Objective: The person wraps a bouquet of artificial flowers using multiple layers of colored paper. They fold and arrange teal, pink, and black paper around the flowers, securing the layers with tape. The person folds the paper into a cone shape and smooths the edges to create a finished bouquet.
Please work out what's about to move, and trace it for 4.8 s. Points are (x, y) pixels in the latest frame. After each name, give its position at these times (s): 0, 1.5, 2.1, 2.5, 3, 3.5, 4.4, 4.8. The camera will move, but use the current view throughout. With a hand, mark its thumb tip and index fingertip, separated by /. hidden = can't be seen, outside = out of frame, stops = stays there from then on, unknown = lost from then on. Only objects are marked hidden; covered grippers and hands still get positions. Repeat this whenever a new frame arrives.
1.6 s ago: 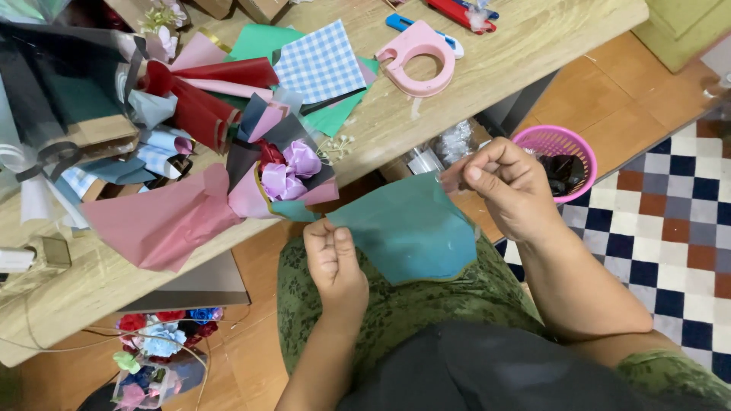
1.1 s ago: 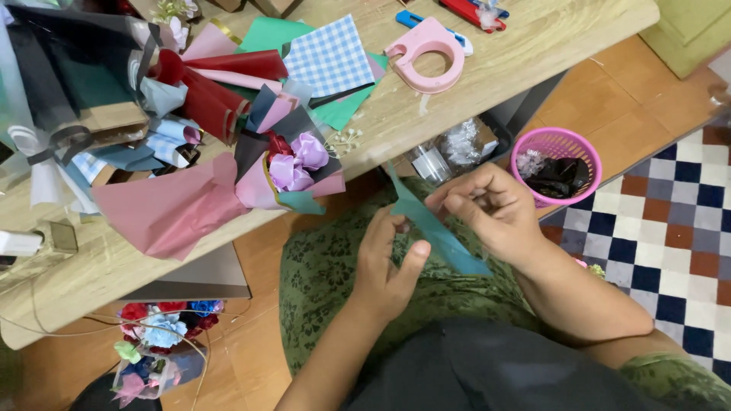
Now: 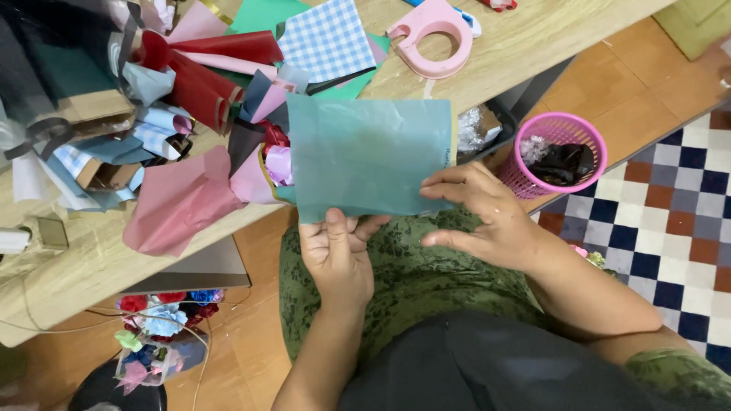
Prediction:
teal wrapping paper sheet: (371, 156) (453, 182) (421, 177) (403, 168) (400, 150) (401, 146) (430, 229) (412, 206)
left hand: (330, 217)/(326, 191) (404, 228)/(404, 192) (350, 214)/(345, 183) (336, 204)/(330, 181) (337, 187)/(332, 165) (334, 194)/(329, 171) (342, 238)/(391, 205) (371, 229)/(392, 216)
right hand: (420, 237)/(422, 190) (438, 190)/(440, 197) (554, 67)/(558, 74) outside (495, 14)/(496, 0) (493, 40)/(491, 27) (463, 246)/(448, 244) (520, 162)/(507, 154)

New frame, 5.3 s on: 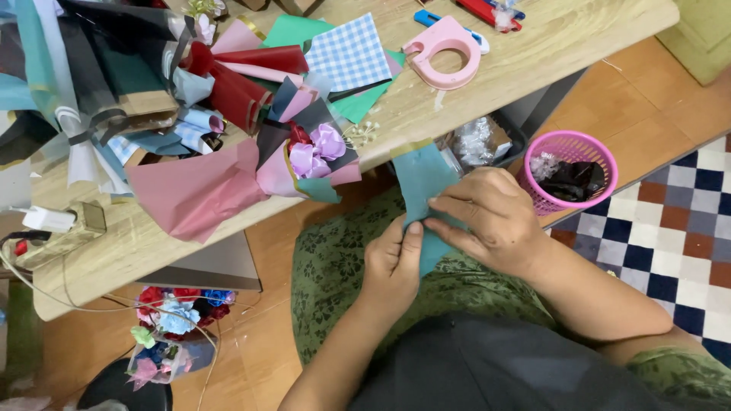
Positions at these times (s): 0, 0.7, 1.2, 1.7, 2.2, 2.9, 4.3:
teal wrapping paper sheet: (423, 194) (425, 191) (418, 203) (416, 207) (421, 211) (455, 238) (433, 224)
left hand: (410, 221)/(435, 217) (415, 230)/(421, 216) (420, 234)/(424, 229) (423, 232)/(427, 236) (416, 234)/(423, 233) (432, 246)/(434, 253) (357, 213)/(367, 218)
right hand: (426, 214)/(431, 203) (431, 225)/(429, 216) (430, 228)/(432, 221) (434, 229)/(437, 229) (434, 236)/(434, 227) (449, 246)/(437, 221) (481, 183)/(494, 183)

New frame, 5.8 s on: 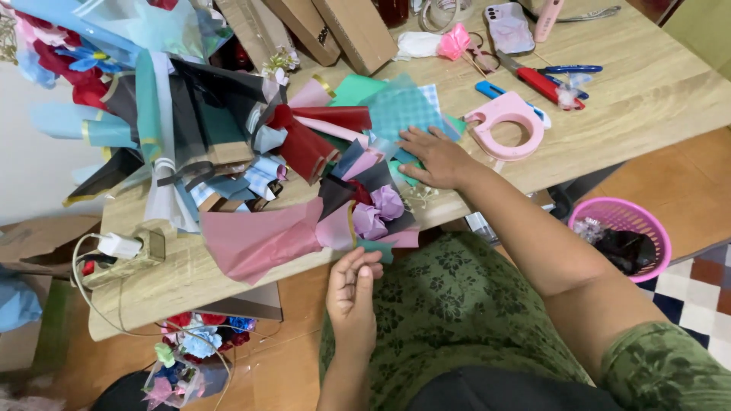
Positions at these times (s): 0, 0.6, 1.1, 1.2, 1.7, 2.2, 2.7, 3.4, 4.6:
teal wrapping paper sheet: (402, 114) (393, 121) (392, 130) (392, 131) (410, 128) stops
dusty pink wrapping paper sheet: (260, 240) (260, 240) (260, 240) (260, 240) (260, 235) (270, 238) (276, 250) (368, 256) (499, 288)
wrapped bouquet of purple and red flowers: (362, 205) (362, 205) (362, 205) (362, 205) (358, 208) (355, 202) (349, 197) (367, 141) (397, 161)
pink tape dispenser: (506, 126) (506, 126) (506, 126) (506, 126) (506, 126) (498, 123) (474, 99) (452, 127) (452, 127)
left hand: (364, 270)/(363, 251) (569, 405)/(621, 332) unknown
right hand: (401, 169)/(395, 143) (414, 152)/(410, 128) (412, 151)/(412, 128) (415, 150)/(414, 129) (472, 154)/(464, 138) (499, 161)/(501, 137) (477, 135)/(471, 123) (429, 288)/(418, 245) (583, 277)/(505, 214)

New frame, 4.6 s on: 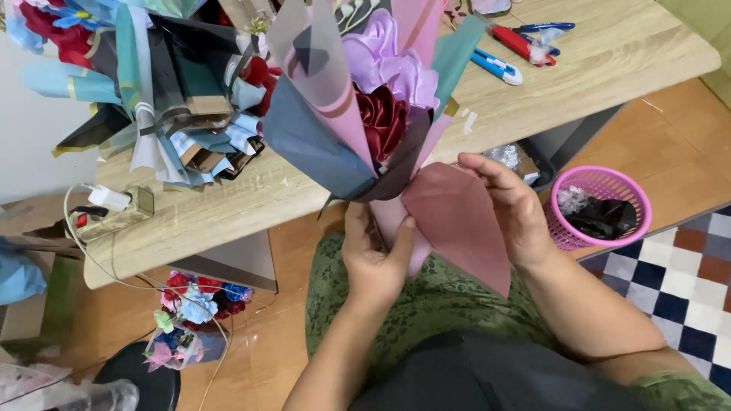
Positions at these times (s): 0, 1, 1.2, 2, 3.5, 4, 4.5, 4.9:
dusty pink wrapping paper sheet: (459, 223) (449, 205) (449, 200) (476, 179) (548, 134) (530, 147) (529, 147) (515, 153)
wrapped bouquet of purple and red flowers: (371, 114) (395, 120) (399, 121) (363, 135) (197, 176) (294, 143) (307, 146) (312, 149)
left hand: (413, 224)/(365, 185) (407, 226)/(368, 194) (414, 222)/(382, 202) (401, 231)/(360, 200) (273, 251)/(283, 201) (257, 225)/(254, 186) (264, 178)/(265, 150) (264, 176)/(252, 153)
right hand: (528, 199)/(467, 154) (446, 208)/(467, 162) (442, 212)/(473, 156) (469, 165)/(542, 114) (565, 116)/(613, 81) (547, 127)/(583, 96) (550, 126)/(585, 96) (532, 125)/(578, 96)

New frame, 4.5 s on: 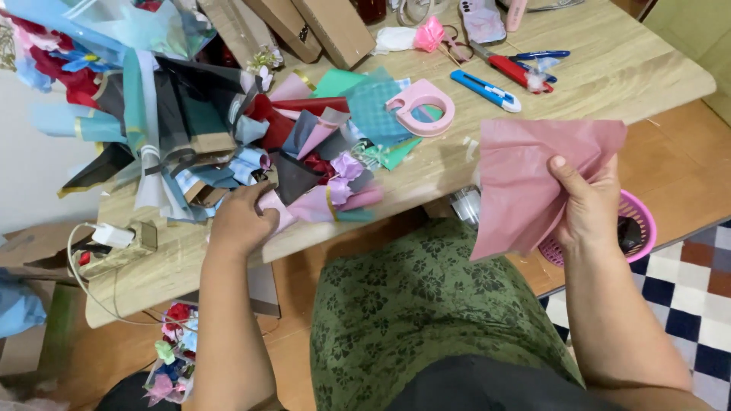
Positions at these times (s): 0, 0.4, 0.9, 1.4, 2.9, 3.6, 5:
dusty pink wrapping paper sheet: (535, 180) (521, 186) (497, 198) (447, 249) (434, 253) (422, 247) (429, 251)
left hand: (268, 212)/(269, 183) (269, 209)/(257, 187) (401, 246)/(400, 225) (398, 256)/(404, 250) (403, 281)/(414, 243) (372, 252)/(379, 239) (379, 258)/(388, 246)
right hand: (555, 160)/(588, 129) (537, 158)/(581, 130) (513, 170)/(562, 136) (506, 206)/(591, 166) (489, 204)/(484, 202) (546, 60)/(548, 59) unknown

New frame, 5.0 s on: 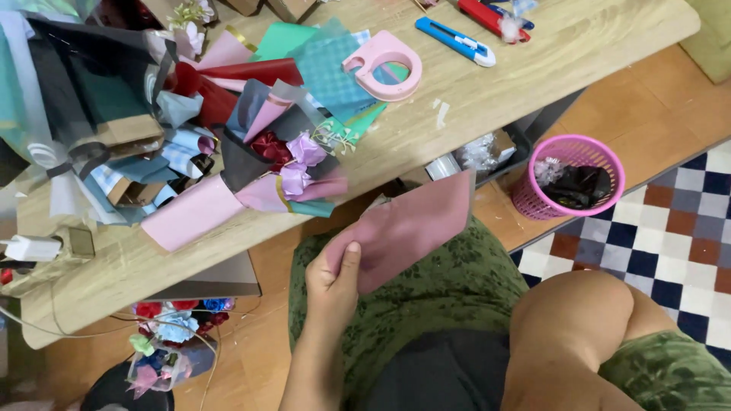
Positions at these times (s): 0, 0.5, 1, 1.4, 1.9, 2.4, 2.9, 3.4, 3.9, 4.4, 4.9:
dusty pink wrapping paper sheet: (405, 231) (418, 252) (413, 260) (401, 282) (413, 302) (399, 291) (391, 237) (379, 206) (408, 210) (400, 202) (440, 294)
left hand: (351, 244)/(360, 228) (350, 258)/(359, 240) (344, 265)/(355, 244) (353, 269)/(364, 250) (341, 261)/(354, 263) (372, 263)/(321, 223) (371, 260)/(374, 241) (451, 295)/(391, 247) (407, 279)/(406, 270) (415, 298)/(410, 287) (410, 284)/(427, 263)

